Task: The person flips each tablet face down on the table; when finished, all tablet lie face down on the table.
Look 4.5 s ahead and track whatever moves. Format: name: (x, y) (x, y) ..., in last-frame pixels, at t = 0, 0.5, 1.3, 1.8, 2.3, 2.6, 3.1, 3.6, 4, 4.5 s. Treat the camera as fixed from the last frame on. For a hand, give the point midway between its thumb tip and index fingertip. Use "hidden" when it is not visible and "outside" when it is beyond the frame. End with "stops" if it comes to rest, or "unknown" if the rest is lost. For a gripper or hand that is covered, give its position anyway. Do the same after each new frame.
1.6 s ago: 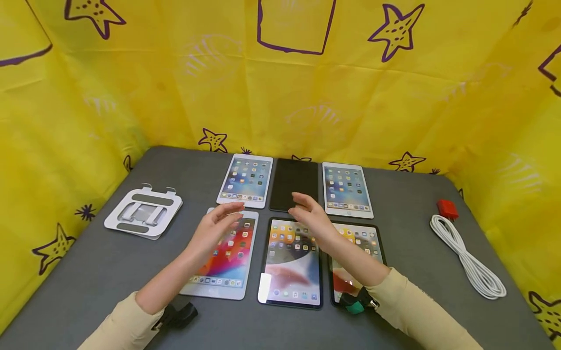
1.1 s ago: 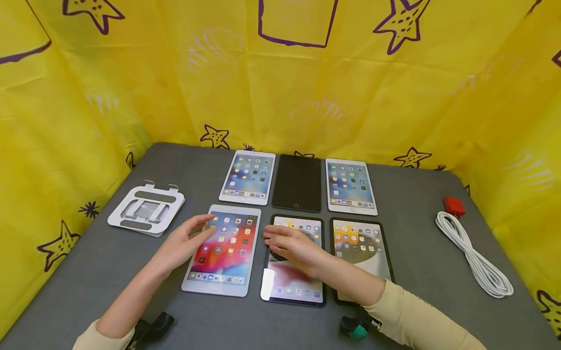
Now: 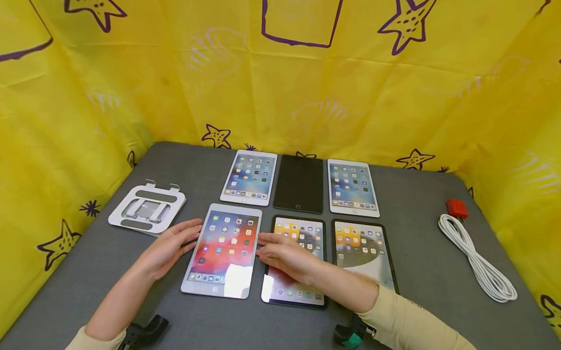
gold tablet with white bezel: (224, 249) (223, 244) (238, 241) (242, 240) (243, 240) (246, 239) (252, 238) (259, 236) (258, 238) (245, 244)
left hand: (195, 224) (200, 216) (228, 212) (236, 213) (240, 213) (244, 216) (257, 262) (266, 279) (267, 278) (261, 283)
right hand: (255, 244) (251, 246) (248, 247) (250, 197) (245, 188) (246, 190) (255, 192) (263, 193) (268, 194) (264, 210)

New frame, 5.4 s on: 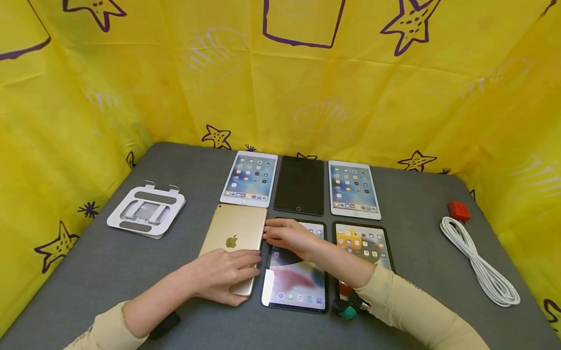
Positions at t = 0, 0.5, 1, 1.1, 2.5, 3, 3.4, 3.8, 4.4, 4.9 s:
silver tablet with black bezel: (295, 264) (295, 264) (295, 264) (295, 264) (295, 264) (295, 264) (298, 262) (296, 260) (295, 257) (289, 253)
left hand: (249, 288) (248, 289) (248, 289) (248, 289) (273, 234) (270, 236) (266, 235) (264, 233) (265, 228) (265, 225)
right hand: (262, 230) (261, 233) (256, 239) (256, 240) (321, 232) (329, 243) (328, 243) (326, 241) (322, 242) (310, 242)

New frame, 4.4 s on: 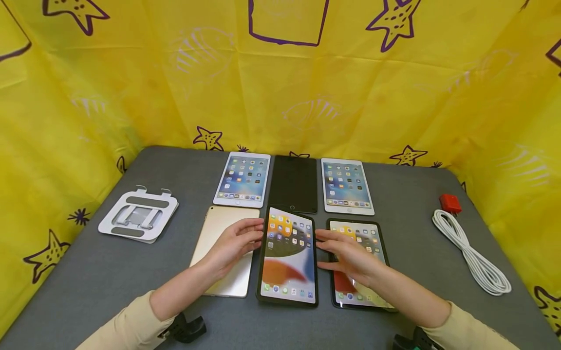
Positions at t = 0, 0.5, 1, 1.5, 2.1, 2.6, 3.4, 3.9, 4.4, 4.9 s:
silver tablet with black bezel: (289, 256) (283, 253) (282, 251) (279, 250) (282, 250) (286, 250) (293, 249) (299, 250) (305, 252) (294, 254)
left hand: (258, 228) (258, 225) (263, 222) (268, 218) (277, 219) (283, 225) (299, 296) (312, 296) (323, 298) (317, 299)
right hand: (316, 240) (304, 240) (299, 243) (289, 244) (288, 223) (283, 198) (290, 200) (301, 202) (315, 206) (317, 217)

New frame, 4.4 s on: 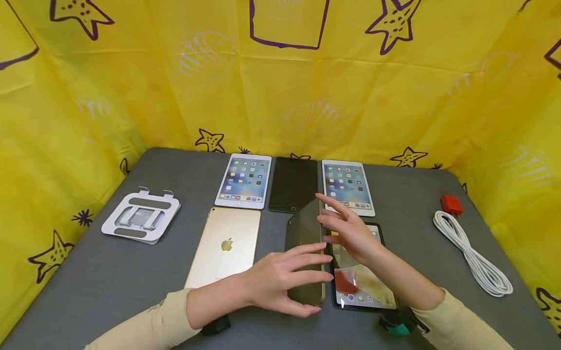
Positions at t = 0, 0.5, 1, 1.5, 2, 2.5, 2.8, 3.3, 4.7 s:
silver tablet with black bezel: (306, 252) (295, 255) (291, 258) stops
left hand: (323, 297) (318, 299) (311, 297) (306, 298) unknown
right hand: (316, 207) (318, 218) (317, 225) (317, 227) (319, 230) (316, 232) (317, 233) (330, 229) (388, 248)

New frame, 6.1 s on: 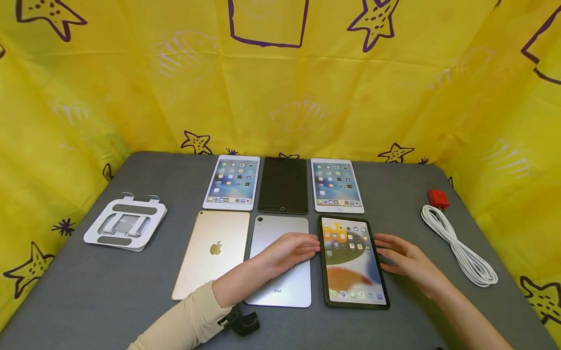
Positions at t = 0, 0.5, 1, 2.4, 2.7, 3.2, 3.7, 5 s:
silver tablet with black bezel: (352, 261) (343, 255) (336, 252) (337, 251) (338, 251) (341, 252) (341, 252) (356, 257)
left hand: (314, 242) (318, 236) (320, 231) (330, 231) (332, 232) (343, 248) (362, 295) (377, 300)
right hand: (377, 243) (360, 244) (345, 244) (329, 203) (324, 199) (326, 200) (331, 200) (371, 221)

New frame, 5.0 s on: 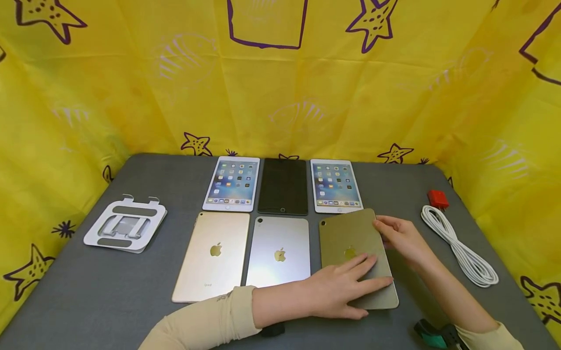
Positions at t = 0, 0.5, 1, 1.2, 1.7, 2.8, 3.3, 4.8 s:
small tablet with white bezel: (232, 184) (232, 184) (232, 184) (232, 184) (232, 184) (231, 183) (231, 183) (239, 170)
left hand: (377, 300) (346, 297) (344, 299) (344, 299) (336, 288) (196, 188) (201, 190) (223, 170)
right hand: (371, 221) (374, 235) (373, 241) (374, 244) (352, 232) (245, 199) (247, 201) (241, 204)

